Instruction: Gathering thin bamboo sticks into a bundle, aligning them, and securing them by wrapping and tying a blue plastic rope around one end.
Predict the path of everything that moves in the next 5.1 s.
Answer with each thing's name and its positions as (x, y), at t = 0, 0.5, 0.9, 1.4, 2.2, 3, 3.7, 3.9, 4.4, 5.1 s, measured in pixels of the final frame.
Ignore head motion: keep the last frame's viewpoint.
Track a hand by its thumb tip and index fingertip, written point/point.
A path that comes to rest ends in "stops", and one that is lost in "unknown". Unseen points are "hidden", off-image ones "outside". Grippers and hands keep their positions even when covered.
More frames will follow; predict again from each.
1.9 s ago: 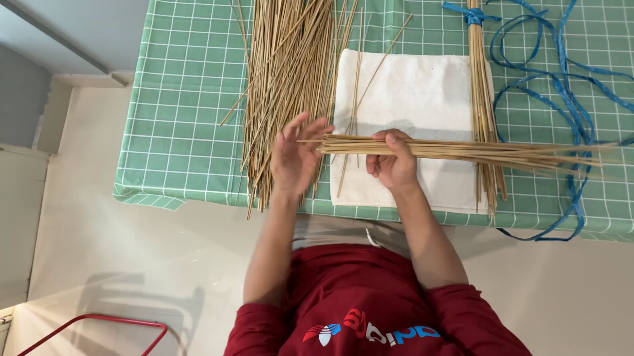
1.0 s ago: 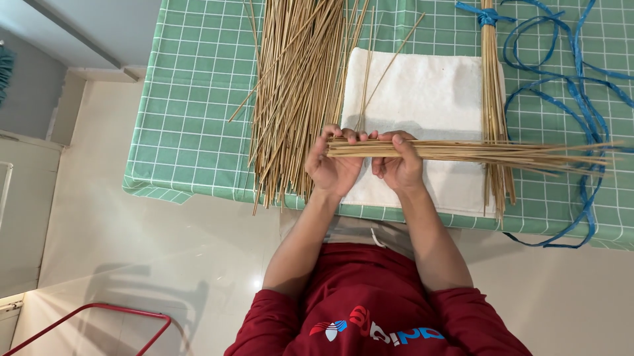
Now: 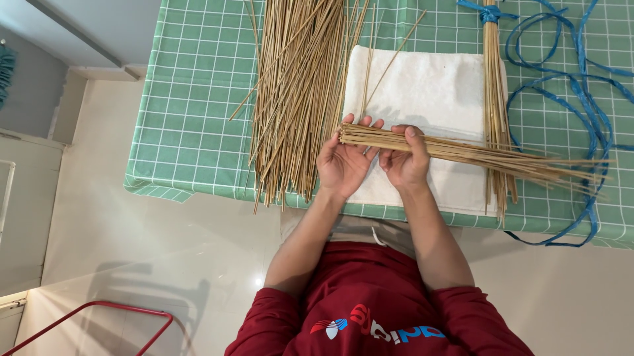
untied bundle of bamboo sticks: (466, 153) (472, 151) (477, 161) (476, 160) (478, 157) (472, 139) (483, 140) (487, 141) (489, 141) (512, 155)
single thin bamboo stick: hidden hidden hidden hidden hidden hidden hidden hidden (330, 66) (493, 124)
left hand: (335, 134)/(349, 113) (332, 134)/(343, 119) (320, 125)/(361, 86) (321, 132)/(362, 94) (315, 125)/(359, 104) (284, 140)/(275, 124) (275, 126)/(270, 110) (299, 132)/(293, 135) (297, 131)/(304, 119) (366, 147)/(374, 145)
right hand: (412, 132)/(397, 127) (413, 133)/(399, 131) (399, 140)/(385, 139) (392, 145)/(379, 144) (385, 147)/(365, 147) (404, 141)/(387, 144) (404, 142)/(386, 144) (404, 143)/(386, 145) (403, 144)/(384, 147) (396, 144)/(375, 144)

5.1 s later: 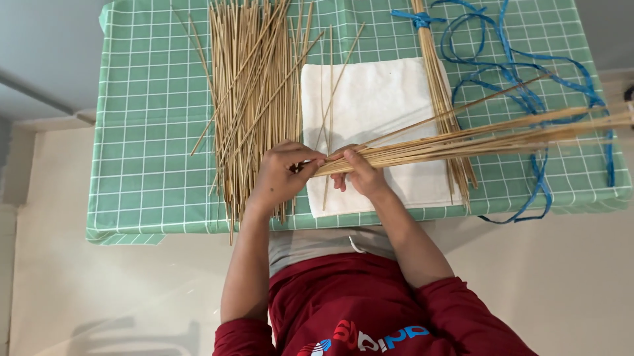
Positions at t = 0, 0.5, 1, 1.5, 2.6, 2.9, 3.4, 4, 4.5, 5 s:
untied bundle of bamboo sticks: (451, 146) (447, 149) (425, 149) (425, 151) (429, 147) (433, 151) (413, 166) (400, 153) (414, 150) (402, 149)
single thin bamboo stick: (426, 122) (389, 138) (389, 143) hidden hidden hidden hidden hidden hidden hidden
left hand: (318, 161)/(324, 159) (281, 158)/(282, 147) (274, 144)/(289, 143) (289, 150)/(280, 130) (304, 163)/(299, 148) (288, 157)/(272, 139) (246, 136)/(269, 157) (226, 136)/(239, 162) (257, 147)/(268, 161) (279, 149)/(281, 173)
right hand: (349, 152)/(330, 155) (358, 145)/(339, 147) (359, 140)/(339, 141) (354, 142)/(339, 143) (356, 142)/(342, 143) (348, 145)/(335, 145) (321, 146)/(308, 142) (413, 140)/(392, 112) (414, 128)/(415, 157) (395, 131)/(401, 158)

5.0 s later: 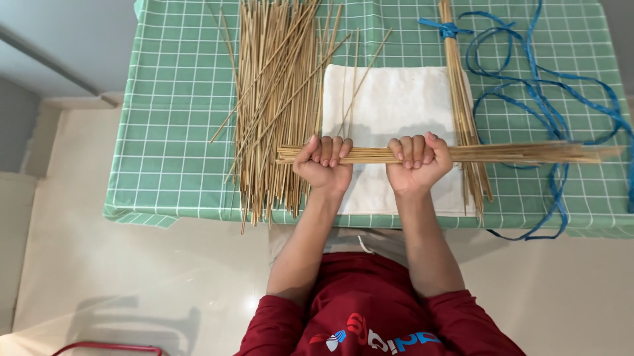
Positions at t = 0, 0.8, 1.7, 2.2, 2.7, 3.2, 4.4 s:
untied bundle of bamboo sticks: (436, 154) (455, 151) (460, 142) (446, 139) (448, 138) (453, 139) (465, 140)
single thin bamboo stick: hidden hidden hidden hidden (285, 97) (362, 91) hidden
left hand: (313, 141)/(311, 164) (347, 137)/(341, 159) (304, 167)/(298, 167) (300, 168)/(296, 169) (272, 137)/(273, 133) (314, 149)/(314, 144) (355, 176)/(360, 168)
right hand: (430, 136)/(433, 164) (446, 127)/(438, 158) (442, 131)/(447, 155) (419, 133)/(426, 155) (416, 133)/(424, 155) (418, 132)/(424, 156) (430, 133)/(423, 150)

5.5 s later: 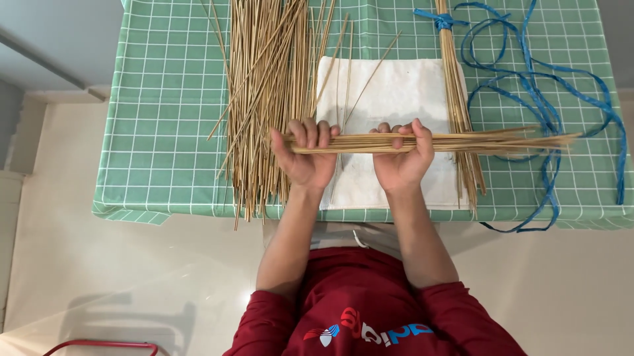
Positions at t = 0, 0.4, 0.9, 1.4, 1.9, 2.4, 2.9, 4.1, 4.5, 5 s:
untied bundle of bamboo sticks: (426, 143) (420, 152) (418, 149) (440, 151) (444, 151) (427, 155) (424, 155) (417, 145) (397, 132) (422, 149)
left hand: (265, 130)/(300, 148) (250, 121)/(279, 151) (259, 140)/(302, 151) (282, 136)/(307, 154) (283, 135)/(308, 153) (278, 135)/(308, 153) (283, 136)/(308, 155) (269, 124)/(276, 147) (255, 126)/(259, 147) (298, 133)/(299, 152)
right hand: (417, 120)/(406, 134) (399, 127)/(384, 131) (423, 122)/(414, 155) (422, 127)/(419, 156) (423, 129)/(420, 158) (419, 133)/(414, 159) (420, 133)/(414, 159) (407, 126)/(378, 119) (340, 199)/(343, 201) (384, 134)/(357, 141)

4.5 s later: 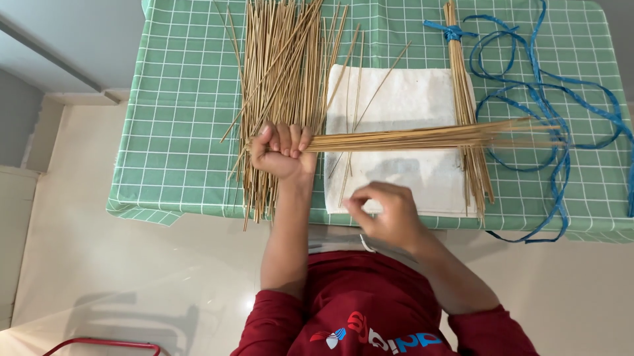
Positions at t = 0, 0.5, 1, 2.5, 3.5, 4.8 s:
untied bundle of bamboo sticks: (406, 139) (430, 157) (438, 154) (442, 150) (455, 154) (454, 167)
single thin bamboo stick: hidden hidden hidden (284, 99) (456, 149) hidden
left hand: (266, 130)/(270, 151) (307, 138)/(308, 157) (309, 163)/(319, 147) (270, 155)/(255, 136) (330, 175)/(329, 167) (340, 138)/(325, 108)
right hand: (347, 204)/(350, 206) (392, 142)/(365, 147) (423, 145)/(408, 160) (414, 148)/(401, 160) (407, 152)/(384, 164) (413, 145)/(395, 142)

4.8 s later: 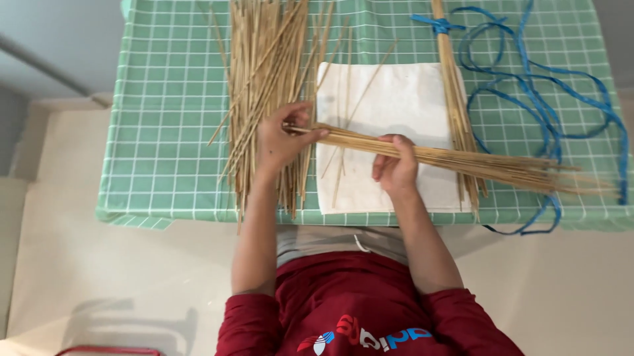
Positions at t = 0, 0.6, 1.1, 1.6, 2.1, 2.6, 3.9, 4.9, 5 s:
untied bundle of bamboo sticks: (441, 158) (419, 154) (414, 145) (405, 153) (430, 146) (424, 154) (408, 157) (382, 177) (382, 177)
left hand: (327, 134)/(310, 106) (245, 147)/(286, 125) (271, 138)/(281, 141) (257, 133)/(281, 126) (226, 134)/(254, 89) (247, 134)/(302, 86) (267, 135)/(296, 162) (269, 133)/(274, 167) (276, 135)/(278, 168)
right hand: (400, 139)/(383, 137) (389, 141)/(374, 139) (372, 135)/(354, 133) (366, 133)/(348, 130) (404, 130)/(387, 127) (387, 136)/(373, 141) (359, 141)/(342, 146) (360, 169)/(363, 129) (383, 173)/(378, 159)

